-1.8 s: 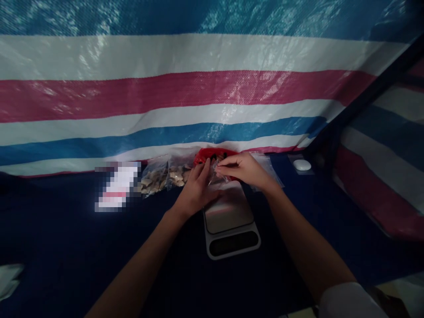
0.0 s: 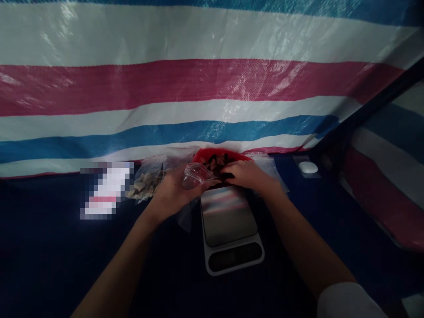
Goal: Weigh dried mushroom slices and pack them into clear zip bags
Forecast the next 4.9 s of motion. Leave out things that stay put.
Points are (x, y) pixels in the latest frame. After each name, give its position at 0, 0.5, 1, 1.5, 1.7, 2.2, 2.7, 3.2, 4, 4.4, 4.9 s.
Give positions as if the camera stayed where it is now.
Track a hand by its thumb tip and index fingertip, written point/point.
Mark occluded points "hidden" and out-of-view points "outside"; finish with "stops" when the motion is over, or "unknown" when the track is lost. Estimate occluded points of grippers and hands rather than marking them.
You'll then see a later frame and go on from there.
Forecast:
clear zip bag: (193, 188) (198, 188) (206, 189) (202, 189) (196, 188) (189, 190) (190, 190) (202, 189) (199, 189) (183, 183) (169, 184)
dried mushroom slice: hidden (224, 170) (210, 178) (206, 179) hidden hidden hidden hidden hidden hidden hidden
dried mushroom slice: hidden hidden hidden hidden hidden hidden (215, 176) (212, 173) (202, 179) hidden hidden
left hand: (211, 183)/(206, 170) (214, 184)/(209, 173) (221, 191)/(218, 177) (217, 187)/(214, 174) (212, 183)/(207, 169) (207, 182)/(201, 168) (207, 182)/(202, 168) (214, 190)/(213, 173) (215, 189)/(213, 174) (200, 179)/(194, 162) (185, 173)/(180, 158)
right hand: (226, 180)/(221, 177) (227, 172)/(221, 173) (212, 177)/(206, 179) (210, 180)/(203, 179) (218, 170)/(212, 167) (211, 183)/(210, 179) (213, 179)/(211, 177) (213, 175)/(211, 174) (206, 183)/(197, 181) (218, 170)/(211, 166) (199, 177)/(195, 174)

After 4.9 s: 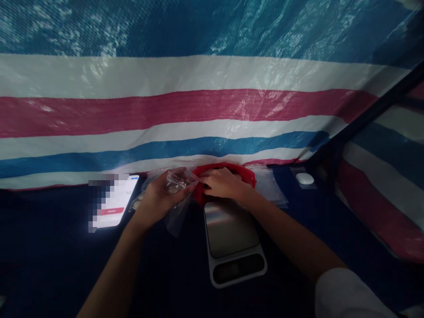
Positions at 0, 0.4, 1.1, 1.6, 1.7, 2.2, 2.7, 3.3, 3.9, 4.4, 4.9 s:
clear zip bag: (178, 196) (179, 196) (188, 198) (193, 200) (194, 199) (197, 197) (205, 197) (203, 199) (199, 199) stops
pinch of dried mushroom slices: hidden hidden hidden hidden hidden (221, 183) (210, 184) (207, 191) hidden hidden hidden
left hand: (192, 186)/(187, 171) (194, 186)/(187, 171) (204, 190)/(200, 176) (209, 192)/(204, 179) (210, 192)/(206, 179) (211, 193)/(208, 182) (219, 199)/(217, 183) (219, 200)/(215, 180) (213, 196)/(211, 186) stops
right hand: (203, 189)/(199, 185) (206, 189)/(203, 188) (213, 188)/(209, 184) (213, 187)/(208, 184) (212, 186)/(208, 184) (220, 178)/(216, 176) (210, 188)/(207, 188) (214, 191)/(206, 189) (221, 185)/(217, 184) (222, 183)/(216, 181) (223, 183)/(216, 181)

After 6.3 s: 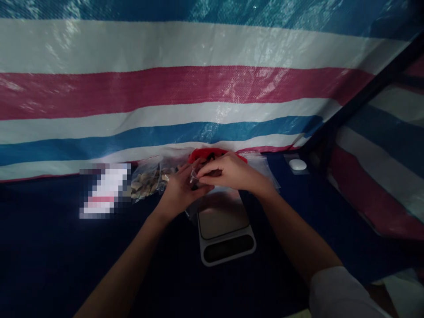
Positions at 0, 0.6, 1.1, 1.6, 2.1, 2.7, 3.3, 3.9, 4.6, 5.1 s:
clear zip bag: (197, 187) (197, 188) (196, 197) (221, 206) (224, 206) (222, 202) (222, 202) (222, 202) (222, 202) (225, 205)
left hand: (212, 187)/(206, 162) (195, 170)/(194, 174) (193, 173)/(194, 174) (213, 208)/(207, 186) (211, 213)/(213, 193) (189, 219)/(189, 202) (190, 220)/(188, 200) (190, 221)/(187, 200) (191, 215)/(191, 199) (212, 214)/(215, 198)
right hand: (201, 180)/(196, 181) (205, 175)/(200, 176) (204, 185)/(201, 182) (235, 192)/(234, 186) (244, 195)/(242, 188) (257, 199)/(251, 189) (256, 203)/(249, 189) (256, 202)/(249, 189) (261, 197)/(253, 187) (247, 204)/(245, 193)

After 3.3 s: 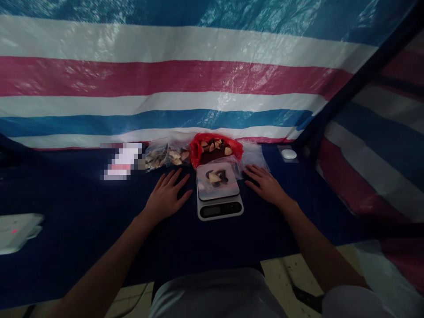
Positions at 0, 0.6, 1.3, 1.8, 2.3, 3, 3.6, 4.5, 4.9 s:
left hand: (190, 191)/(189, 176) (190, 191)/(188, 176) (190, 183)/(191, 173) (207, 181)/(211, 171) (212, 168)/(214, 160) (216, 154)/(211, 158) (211, 149)/(211, 155) (203, 156)/(202, 159) (203, 157)/(200, 159)
right hand: (247, 182)/(242, 171) (247, 182)/(242, 171) (250, 173)/(244, 166) (236, 175)/(236, 169) (234, 168)/(233, 164) (228, 150)/(227, 145) (228, 151)/(227, 152) (227, 154)/(226, 158) (226, 155)/(226, 159)

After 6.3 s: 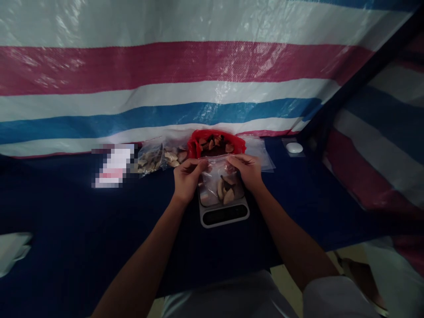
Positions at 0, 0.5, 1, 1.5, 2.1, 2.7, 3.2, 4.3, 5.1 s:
left hand: (208, 162)/(206, 164) (209, 162)/(207, 162) (209, 164)/(207, 166) (211, 165)/(212, 166) (214, 168)/(213, 166) (216, 168)/(213, 167) (212, 165)/(212, 166) stops
right hand: (226, 157)/(227, 161) (225, 158)/(225, 162) (224, 159)/(224, 163) (222, 163)/(221, 166) (219, 167)/(219, 167) (221, 166)/(220, 170) stops

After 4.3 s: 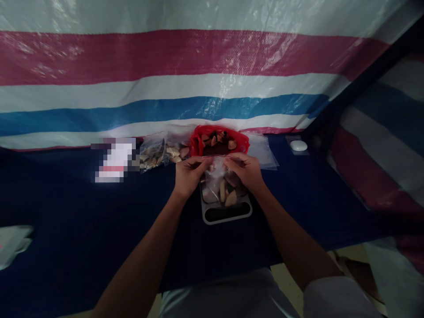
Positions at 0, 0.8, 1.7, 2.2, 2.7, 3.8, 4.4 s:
clear zip bag: (222, 182) (222, 182) (211, 168) (158, 141) (149, 140) (163, 149) (171, 148)
left hand: (215, 159)/(212, 164) (215, 159)/(213, 164) (194, 142)/(197, 156) (135, 140)/(136, 133) (143, 153)/(148, 139) (156, 158)/(161, 150) (175, 167)/(176, 155)
right hand: (222, 160)/(223, 161) (224, 160)/(223, 164) (215, 168)/(213, 162) (170, 139)/(168, 137) (151, 135)/(147, 137) (167, 163)/(161, 148) (224, 163)/(216, 151)

